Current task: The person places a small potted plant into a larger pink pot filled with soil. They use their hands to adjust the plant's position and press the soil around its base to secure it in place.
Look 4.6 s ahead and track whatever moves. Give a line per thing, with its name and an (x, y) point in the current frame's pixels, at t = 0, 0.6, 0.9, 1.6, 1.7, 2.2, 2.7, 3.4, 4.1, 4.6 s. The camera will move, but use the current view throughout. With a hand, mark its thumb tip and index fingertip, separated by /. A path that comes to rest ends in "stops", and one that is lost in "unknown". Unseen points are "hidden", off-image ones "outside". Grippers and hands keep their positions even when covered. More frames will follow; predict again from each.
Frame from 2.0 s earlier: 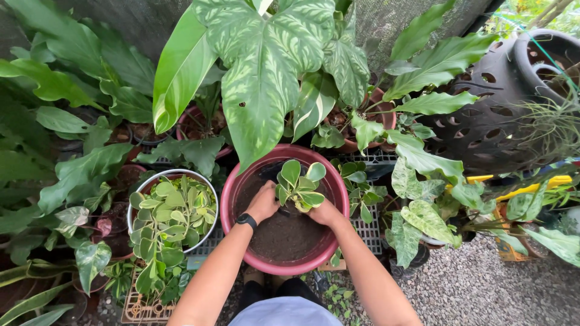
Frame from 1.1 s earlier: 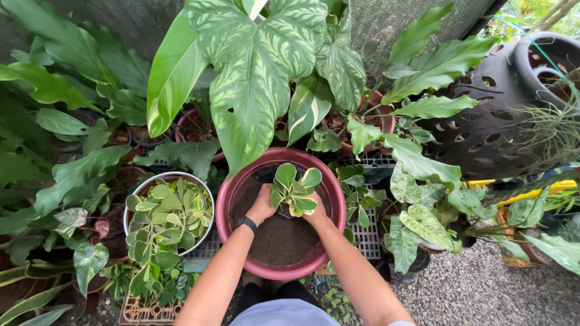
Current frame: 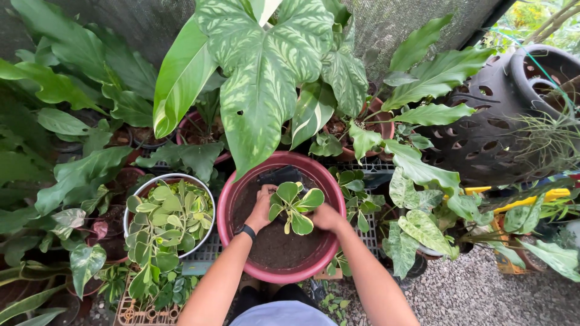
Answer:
left hand: (281, 199)/(281, 193) (283, 205)/(285, 196) (282, 204)/(284, 196) (278, 209)/(282, 201) (276, 209)/(281, 200) (277, 217)/(278, 207) (277, 216)/(282, 206) (276, 211)/(282, 204) (271, 215)/(277, 204) (273, 223)/(277, 211)
right hand: (301, 221)/(297, 214) (296, 201)/(290, 200) (293, 207)/(294, 198) (296, 210)/(295, 188) (294, 211)/(291, 191) (292, 210)/(289, 206) (290, 212)/(287, 205) (287, 210)/(287, 197) (296, 218)/(291, 209) (296, 216)/(294, 208)

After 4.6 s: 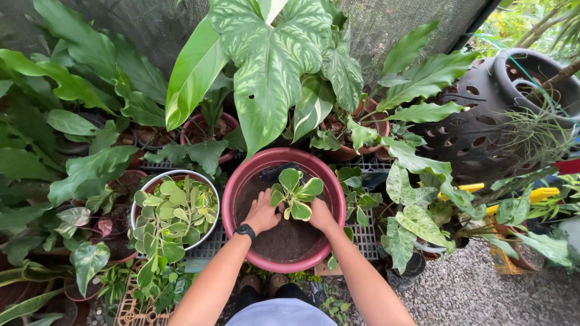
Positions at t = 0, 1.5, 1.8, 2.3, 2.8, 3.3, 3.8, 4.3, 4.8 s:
left hand: (276, 217)/(280, 205) (281, 199)/(280, 197) (282, 201)/(277, 199) (277, 201)/(273, 193) (280, 196)/(280, 181) (286, 196)/(284, 180) (285, 196)/(284, 183) (284, 196)/(284, 185) (279, 197)/(282, 188)
right hand: (299, 210)/(297, 202) (299, 204)/(298, 198) (298, 207)/(301, 197) (301, 207)/(302, 203) (280, 256)/(287, 238) (310, 219)/(306, 216) (295, 191)/(291, 187) (294, 190)/(288, 184) (302, 196)/(297, 196)

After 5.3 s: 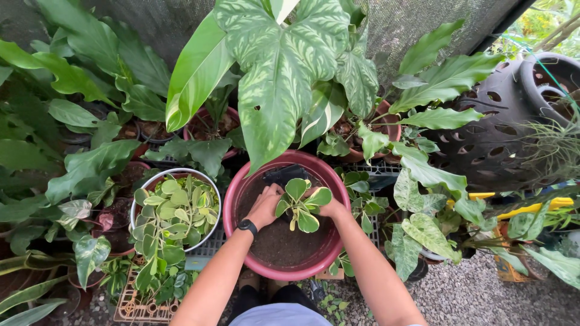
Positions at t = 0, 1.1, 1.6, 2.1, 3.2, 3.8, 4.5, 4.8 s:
left hand: (282, 208)/(288, 202) (282, 217)/(281, 207) (280, 215)/(283, 196) (285, 206)/(281, 205) (278, 201)/(277, 193) (279, 215)/(282, 204) stops
right hand: (302, 210)/(296, 205) (275, 255)/(275, 249) (299, 224)/(296, 219) (300, 210)/(296, 204) (309, 213)/(309, 205) (303, 216)/(300, 209) (310, 212)/(308, 207) (310, 209)/(312, 200)

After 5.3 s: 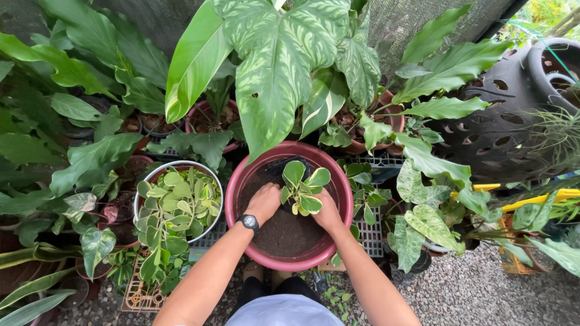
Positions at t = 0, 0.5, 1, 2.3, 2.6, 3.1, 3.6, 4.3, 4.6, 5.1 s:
left hand: (276, 196)/(279, 196) (277, 197)/(280, 197) (278, 198)/(278, 199) (281, 202)/(283, 185) (297, 211)/(293, 187) (288, 207)/(287, 193) (284, 202)/(282, 198) (278, 206)/(280, 196) (277, 199)/(273, 191) (280, 201)/(275, 197)

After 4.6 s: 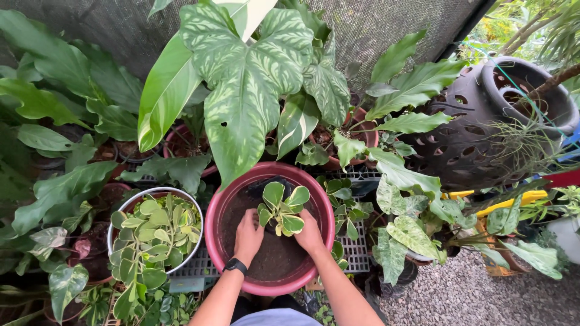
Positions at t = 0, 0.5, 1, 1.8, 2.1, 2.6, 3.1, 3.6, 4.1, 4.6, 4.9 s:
left hand: (262, 219)/(259, 212) (266, 221)/(261, 217) (268, 214)/(264, 212) (266, 219)/(271, 209) (268, 222)/(273, 214) (271, 223)/(274, 213) (273, 227)/(275, 216) (271, 227)/(276, 218) (270, 226)/(274, 218) (264, 223)/(268, 214) (273, 228)/(269, 209)
right hand: (289, 219)/(291, 211) (284, 228)/(287, 220) (288, 222)/(288, 214) (289, 227)/(286, 214) (286, 228)/(284, 218) (288, 231)/(285, 219) (289, 231)/(285, 225) (286, 230)/(284, 220) (284, 231)/(281, 221) (276, 228)/(279, 214) (286, 222)/(285, 211)

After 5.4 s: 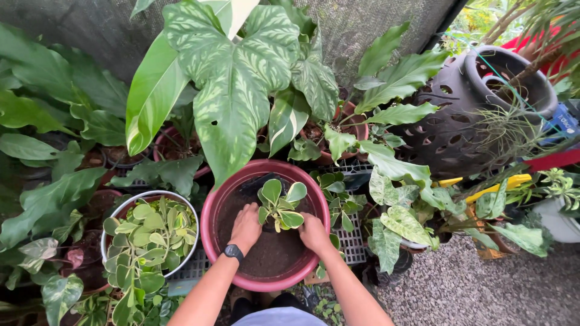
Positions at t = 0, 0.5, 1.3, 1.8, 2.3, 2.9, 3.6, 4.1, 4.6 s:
small variegated plant in black pot: (278, 207) (277, 208) (275, 209) (276, 210) (280, 213) (278, 211) (267, 207) (231, 188) (249, 192)
left hand: (260, 220)/(261, 211) (258, 221)/(258, 217) (260, 221)/(261, 206) (266, 214)/(262, 193) (268, 214)/(267, 200) (260, 217)/(253, 214) (255, 214)/(254, 213) (228, 201)/(228, 195) (242, 205)/(243, 195)
right hand: (298, 223)/(296, 218) (283, 236)/(284, 226) (284, 213)/(287, 208) (275, 211)/(275, 204) (280, 215)/(282, 200) (285, 226)/(280, 217) (279, 219)/(275, 212) (225, 257)/(220, 263) (276, 213)/(276, 222)

